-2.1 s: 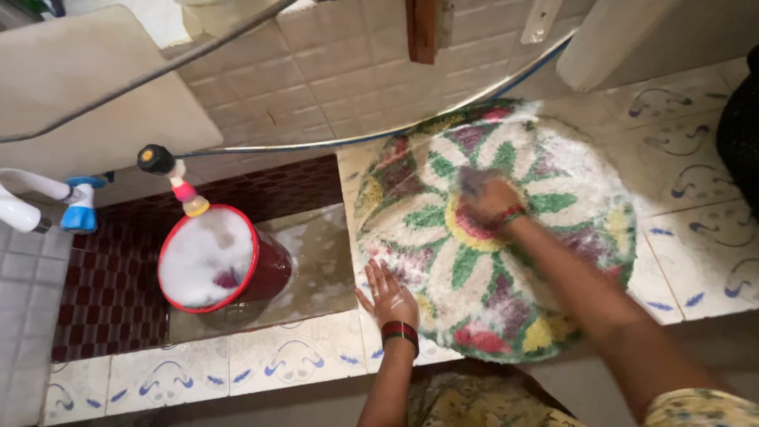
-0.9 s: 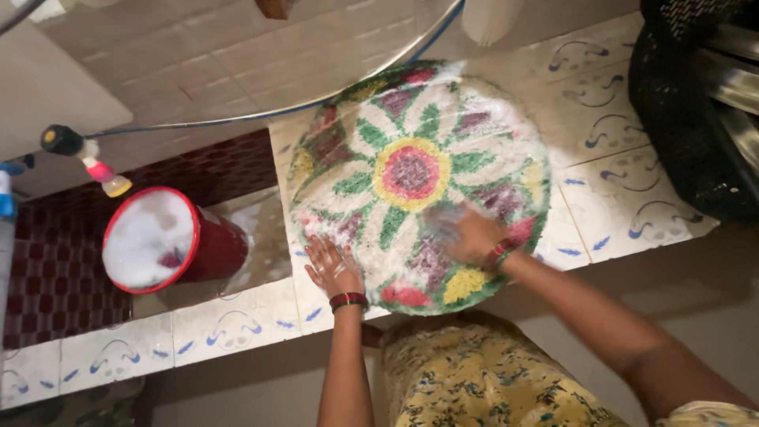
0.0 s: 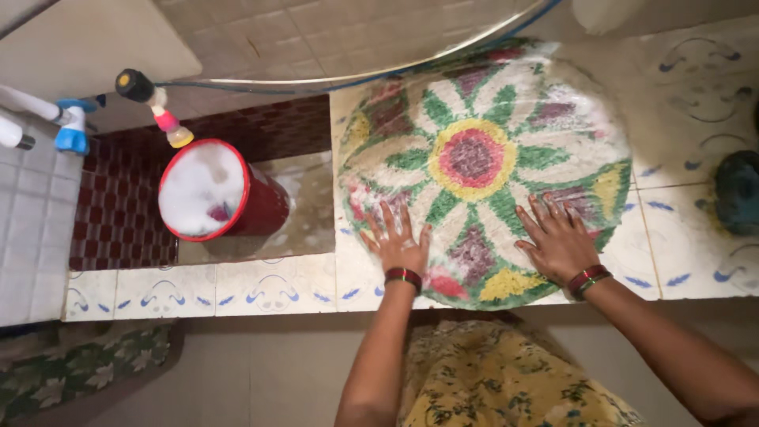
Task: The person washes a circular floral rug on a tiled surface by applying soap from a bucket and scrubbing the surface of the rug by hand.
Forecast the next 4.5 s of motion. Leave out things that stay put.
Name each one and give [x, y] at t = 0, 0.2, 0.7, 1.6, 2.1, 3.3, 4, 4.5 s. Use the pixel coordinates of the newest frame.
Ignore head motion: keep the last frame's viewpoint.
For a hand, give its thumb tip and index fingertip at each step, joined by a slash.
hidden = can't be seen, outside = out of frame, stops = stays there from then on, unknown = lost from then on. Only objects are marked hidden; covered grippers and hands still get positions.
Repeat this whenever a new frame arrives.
round floral rug: [472, 158] [469, 146] [467, 154] [466, 145] [464, 156] [439, 146] [451, 137] [453, 141]
left hand: [427, 228]/[403, 203] [410, 187]/[385, 160] [404, 217]/[384, 190] [358, 142]/[338, 140] [404, 116]/[393, 106] [379, 126]/[375, 114] [385, 220]/[372, 194] [401, 235]/[382, 209]
right hand: [519, 244]/[520, 207] [512, 227]/[513, 192] [448, 266]/[461, 226] [476, 229]/[490, 189] [475, 236]/[486, 195] [448, 215]/[461, 178] [388, 234]/[386, 202] [430, 262]/[425, 224]

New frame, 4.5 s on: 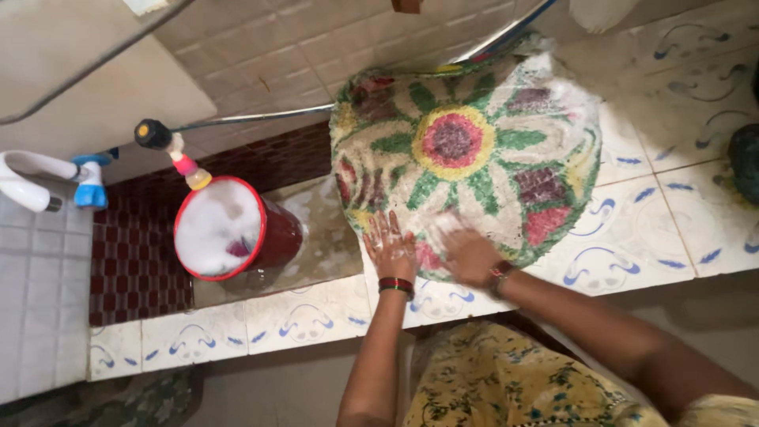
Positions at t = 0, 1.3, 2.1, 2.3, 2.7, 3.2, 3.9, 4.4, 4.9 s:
round floral rug: [453, 141] [459, 133] [446, 133] [439, 139] [440, 132] [434, 142] [454, 143] [467, 142] [475, 146]
left hand: [410, 234]/[390, 211] [369, 238]/[366, 222] [388, 207]/[377, 201] [372, 201]/[350, 190] [352, 200]/[333, 198] [358, 233]/[338, 228] [434, 229]/[424, 203] [473, 227]/[449, 203] [483, 227]/[458, 202]
right hand: [440, 259]/[432, 222] [461, 250]/[460, 213] [419, 251]/[414, 229] [420, 207]/[423, 176] [432, 240]/[435, 206] [498, 167]/[529, 140] [528, 201]/[533, 184] [589, 163]/[584, 159] [596, 170]/[589, 162]

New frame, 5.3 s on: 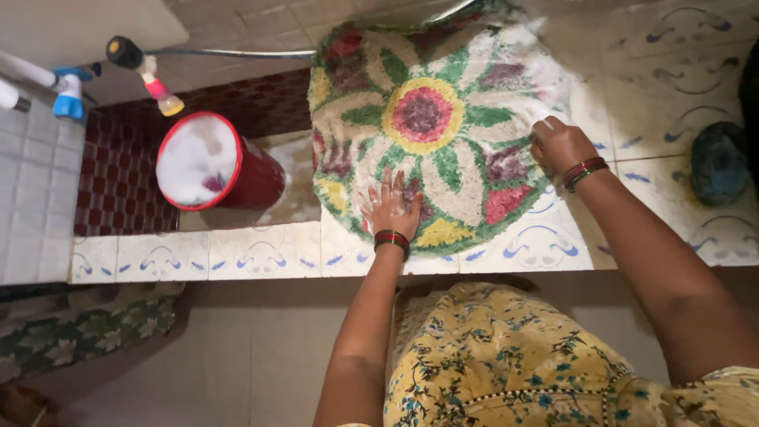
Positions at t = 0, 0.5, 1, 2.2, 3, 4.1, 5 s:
round floral rug: [423, 115] [424, 116] [424, 116] [405, 116] [373, 105] [341, 115] [334, 115]
left hand: [420, 196]/[400, 171] [420, 195]/[401, 172] [421, 196]/[401, 173] [419, 196]/[416, 190] [244, 225]/[217, 216] [180, 286]/[174, 283] [314, 195]/[310, 177]
right hand: [535, 144]/[538, 136] [554, 124]/[548, 121] [557, 129]/[552, 120] [429, 192]/[428, 184] [360, 173]/[375, 136] [349, 138]/[352, 102] [314, 188]/[305, 158]

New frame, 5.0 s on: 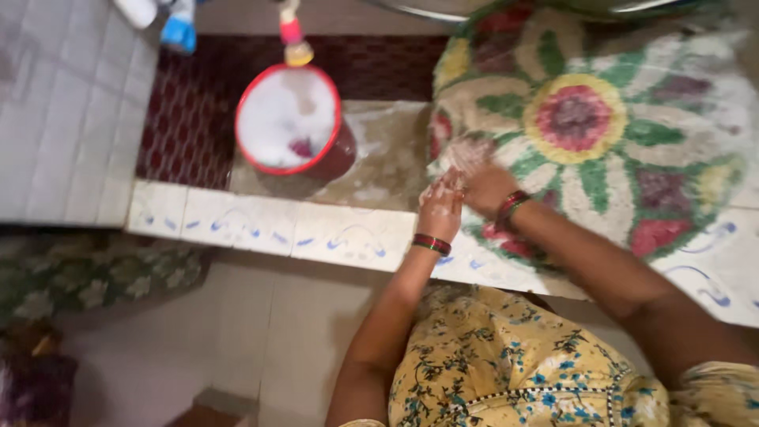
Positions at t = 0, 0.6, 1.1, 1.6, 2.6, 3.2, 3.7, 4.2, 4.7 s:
round floral rug: [575, 117] [585, 119] [603, 126] [618, 129] [625, 124] [618, 125] [645, 129] [652, 136] [635, 133]
left hand: [458, 193]/[454, 173] [481, 197]/[471, 175] [473, 202]/[481, 183] [461, 183]/[461, 176] [375, 272]/[361, 262] [502, 250]/[481, 231] [544, 206]/[514, 174] [538, 193]/[506, 167] [557, 214]/[531, 185]
right hand: [458, 185]/[455, 151] [541, 200]/[578, 177] [674, 188]/[716, 160] [605, 200]/[605, 175] [623, 181]/[624, 154] [585, 204]/[587, 167] [666, 175]/[686, 139] [577, 251]/[573, 214] [701, 130]/[751, 104]

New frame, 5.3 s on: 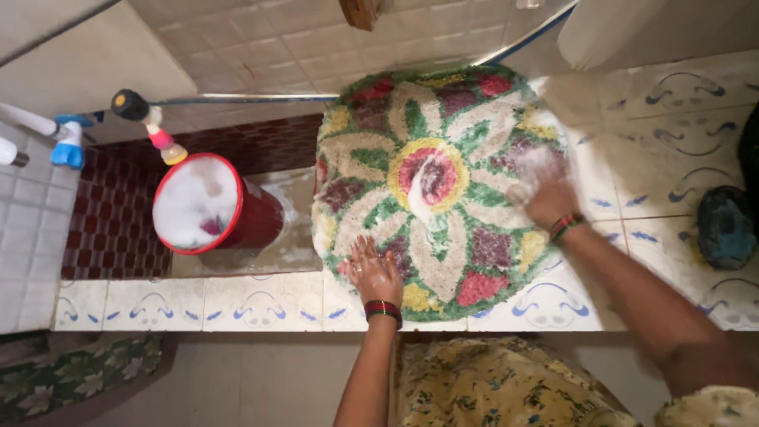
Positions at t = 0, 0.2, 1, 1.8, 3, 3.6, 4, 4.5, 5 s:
round floral rug: [428, 176] [430, 174] [431, 173] [415, 176] [401, 170] [401, 163] [392, 165] [399, 180] [388, 163]
left hand: [389, 254]/[368, 236] [390, 253]/[369, 235] [387, 254]/[366, 235] [341, 268]/[326, 251] [305, 224]/[298, 212] [337, 240]/[328, 240] [296, 224]/[294, 213] [262, 232]/[267, 218] [256, 230]/[267, 217]
right hand: [513, 193]/[524, 164] [592, 111]/[632, 91] [397, 195]/[401, 164] [356, 268]/[346, 245] [432, 177]/[455, 161] [343, 223]/[358, 187] [351, 244]/[361, 208] [302, 201]/[306, 166] [279, 175]/[289, 153]

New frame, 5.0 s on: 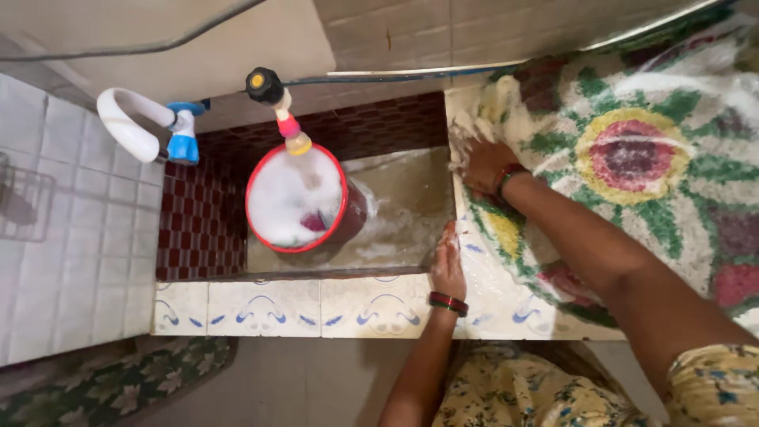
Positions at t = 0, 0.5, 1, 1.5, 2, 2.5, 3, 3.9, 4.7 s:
round floral rug: [632, 155] [633, 149] [630, 147] [611, 171] [631, 159] [670, 166] [673, 169] [685, 172] [685, 172]
left hand: [450, 243]/[452, 226] [453, 242]/[453, 224] [453, 242]/[452, 225] [496, 258]/[484, 229] [502, 245]/[497, 229] [649, 242]/[632, 206] [638, 252]/[603, 224] [581, 264]/[556, 238] [570, 265]/[550, 239]
right hand: [459, 175]/[463, 148] [493, 214]/[483, 182] [526, 277]/[498, 246] [621, 159]/[643, 140] [581, 210]/[596, 211] [758, 192]/outside outside [647, 292]/[632, 248] [615, 228]/[604, 190]

